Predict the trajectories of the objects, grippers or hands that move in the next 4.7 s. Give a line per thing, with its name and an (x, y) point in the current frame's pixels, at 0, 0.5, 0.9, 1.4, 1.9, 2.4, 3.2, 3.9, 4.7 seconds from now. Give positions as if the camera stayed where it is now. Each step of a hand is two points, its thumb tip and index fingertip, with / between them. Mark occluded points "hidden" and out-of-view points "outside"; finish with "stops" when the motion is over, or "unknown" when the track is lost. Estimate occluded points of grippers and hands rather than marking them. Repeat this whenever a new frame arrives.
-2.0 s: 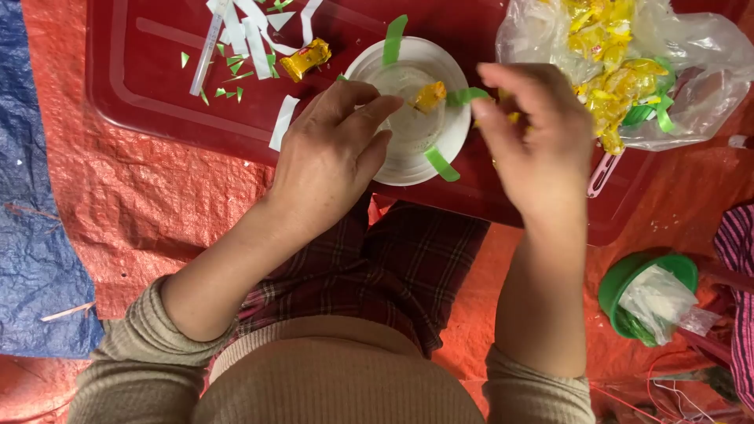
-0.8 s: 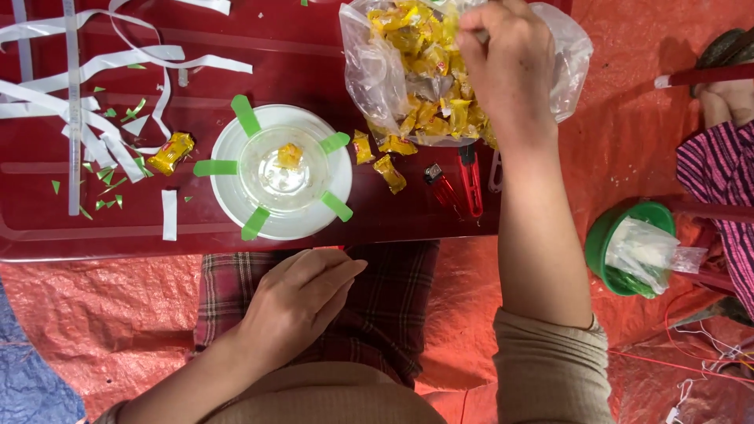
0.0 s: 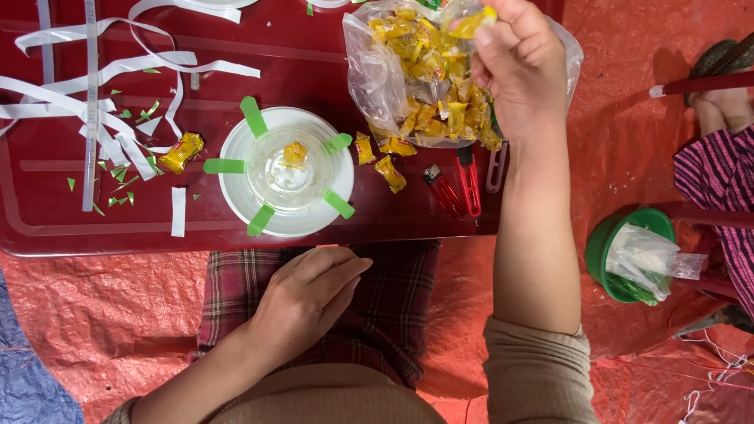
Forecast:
yellow wrapped candy: (472, 24) (409, 158) (340, 214) (319, 238) (313, 252) (321, 255) (305, 265) (347, 195) (385, 247)
left hand: (355, 278)/(366, 260) (363, 240)/(356, 201) (329, 236)/(321, 201) (301, 247)/(300, 226) (302, 253)/(304, 225) (297, 262)/(302, 234) (304, 275)/(296, 251) (275, 257)/(266, 232) (266, 351)/(278, 340)
right hand: (479, 34)/outside (420, 170)/(419, 144) (351, 225)/(362, 214) (330, 249)/(337, 240) (315, 263)/(311, 269) (355, 245)/(343, 239) (316, 268)/(323, 238) (344, 203)/(352, 181) (382, 254)/(395, 229)

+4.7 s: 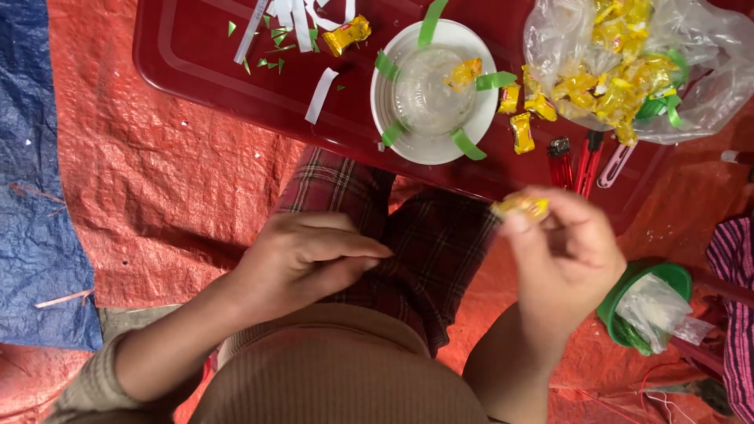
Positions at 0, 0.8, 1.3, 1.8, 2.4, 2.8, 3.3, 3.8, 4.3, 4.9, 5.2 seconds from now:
yellow wrapped candy: (521, 207) (471, 91) (459, 85) (463, 84) (438, 82) (442, 79) (444, 82) (445, 85) (450, 87) stops
left hand: (363, 264)/(383, 256) (365, 195)/(380, 150) (414, 114)/(433, 61) (435, 110)/(446, 31) (426, 101)/(447, 62) (422, 99)/(449, 57) (432, 97)/(453, 61) (429, 98)/(451, 66) (435, 93)/(459, 63) (440, 113)/(464, 63) (443, 96)/(466, 64)
right hand: (514, 214)/(542, 193) (481, 106)/(477, 81) (474, 83)/(460, 78) (466, 93)/(466, 66) (500, 83)/(503, 51) (475, 92)/(485, 53) (470, 97)/(479, 60) (462, 99)/(472, 72) (462, 102)/(471, 73) stops

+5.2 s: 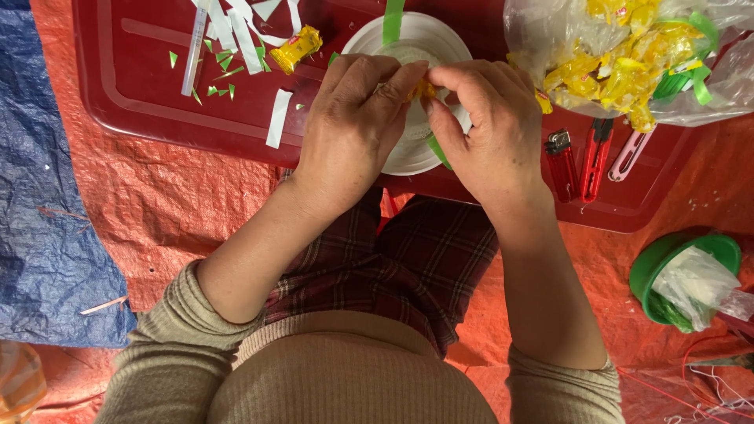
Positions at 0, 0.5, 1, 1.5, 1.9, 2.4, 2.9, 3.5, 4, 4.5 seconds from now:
left hand: (407, 98)/(423, 63) (404, 107)/(417, 57) (399, 101)/(407, 70) (399, 99)/(405, 68) (398, 109)/(411, 57) (405, 109)/(421, 69) (402, 97)/(411, 69) (395, 93)/(408, 70) (394, 99)/(412, 52) (401, 97)/(417, 56)
right hand: (433, 105)/(433, 74) (435, 111)/(437, 62) (427, 100)/(433, 74) (434, 102)/(436, 71) (438, 105)/(439, 57) (433, 104)/(438, 56) (432, 98)/(434, 79) (428, 94)/(427, 77) (428, 95)/(433, 56) (428, 96)/(437, 61)

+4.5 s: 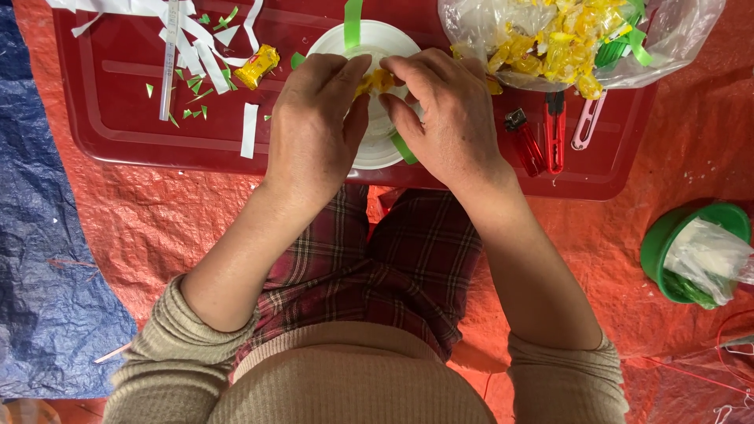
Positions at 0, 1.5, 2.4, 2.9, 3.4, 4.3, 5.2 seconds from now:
yellow wrapped candy: hidden hidden hidden hidden hidden (560, 61) (599, 24)
left hand: (360, 100)/(365, 60) (361, 109)/(363, 56) (367, 102)/(378, 52) (371, 101)/(389, 52) (373, 99)/(396, 71) (370, 95)/(391, 67) (367, 105)/(385, 69)
right hand: (387, 95)/(386, 62) (394, 105)/(389, 63) (397, 98)/(390, 72) (394, 97)/(394, 73) (543, 46)/(553, 29) (540, 74)/(570, 37) (611, 34)/(628, 16)

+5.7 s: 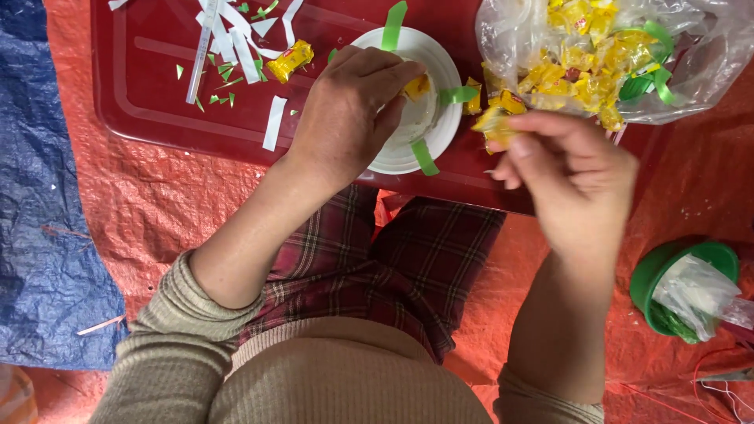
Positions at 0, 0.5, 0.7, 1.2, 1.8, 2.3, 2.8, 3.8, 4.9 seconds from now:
yellow wrapped candy: (495, 125) (430, 116) (417, 114) (407, 106) stops
left hand: (396, 102)/(422, 69) (402, 102)/(421, 67) (390, 109)/(420, 68) (385, 109)/(418, 67) (391, 120)/(421, 53) (393, 116)/(415, 53) (393, 123)/(390, 55) (393, 123)/(394, 74) (385, 122)/(388, 63)
right hand: (516, 142)/(518, 122) (432, 128)/(434, 102) (426, 125)/(434, 97) (417, 118)/(417, 97) (416, 124)/(418, 92) (418, 126)/(428, 83) (445, 88)/(443, 64) (425, 100)/(417, 80) (437, 96)/(432, 70)

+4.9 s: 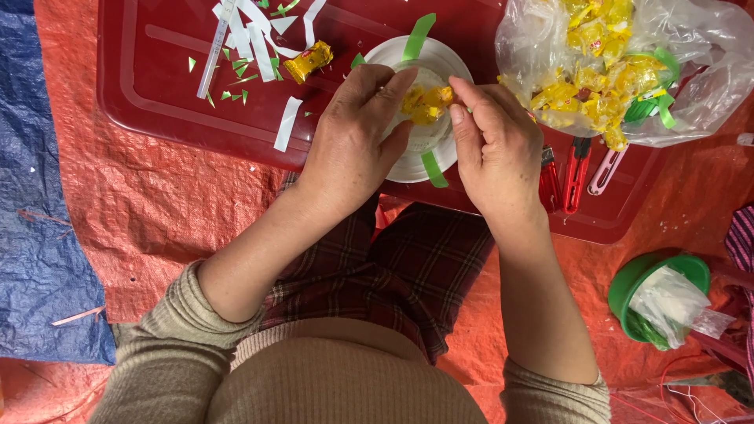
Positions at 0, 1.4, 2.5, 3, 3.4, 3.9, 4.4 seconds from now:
left hand: (400, 129)/(412, 71) (409, 110)/(418, 84) (398, 122)/(420, 86) (399, 118)/(418, 83) (395, 115)/(419, 72) (387, 130)/(416, 78) (367, 176)/(377, 135)
right hand: (455, 108)/(453, 82) (426, 128)/(430, 118) (433, 133)/(453, 87) (432, 131)/(440, 95) (429, 137)/(447, 85) (437, 147)/(460, 91) (454, 167)/(484, 114)

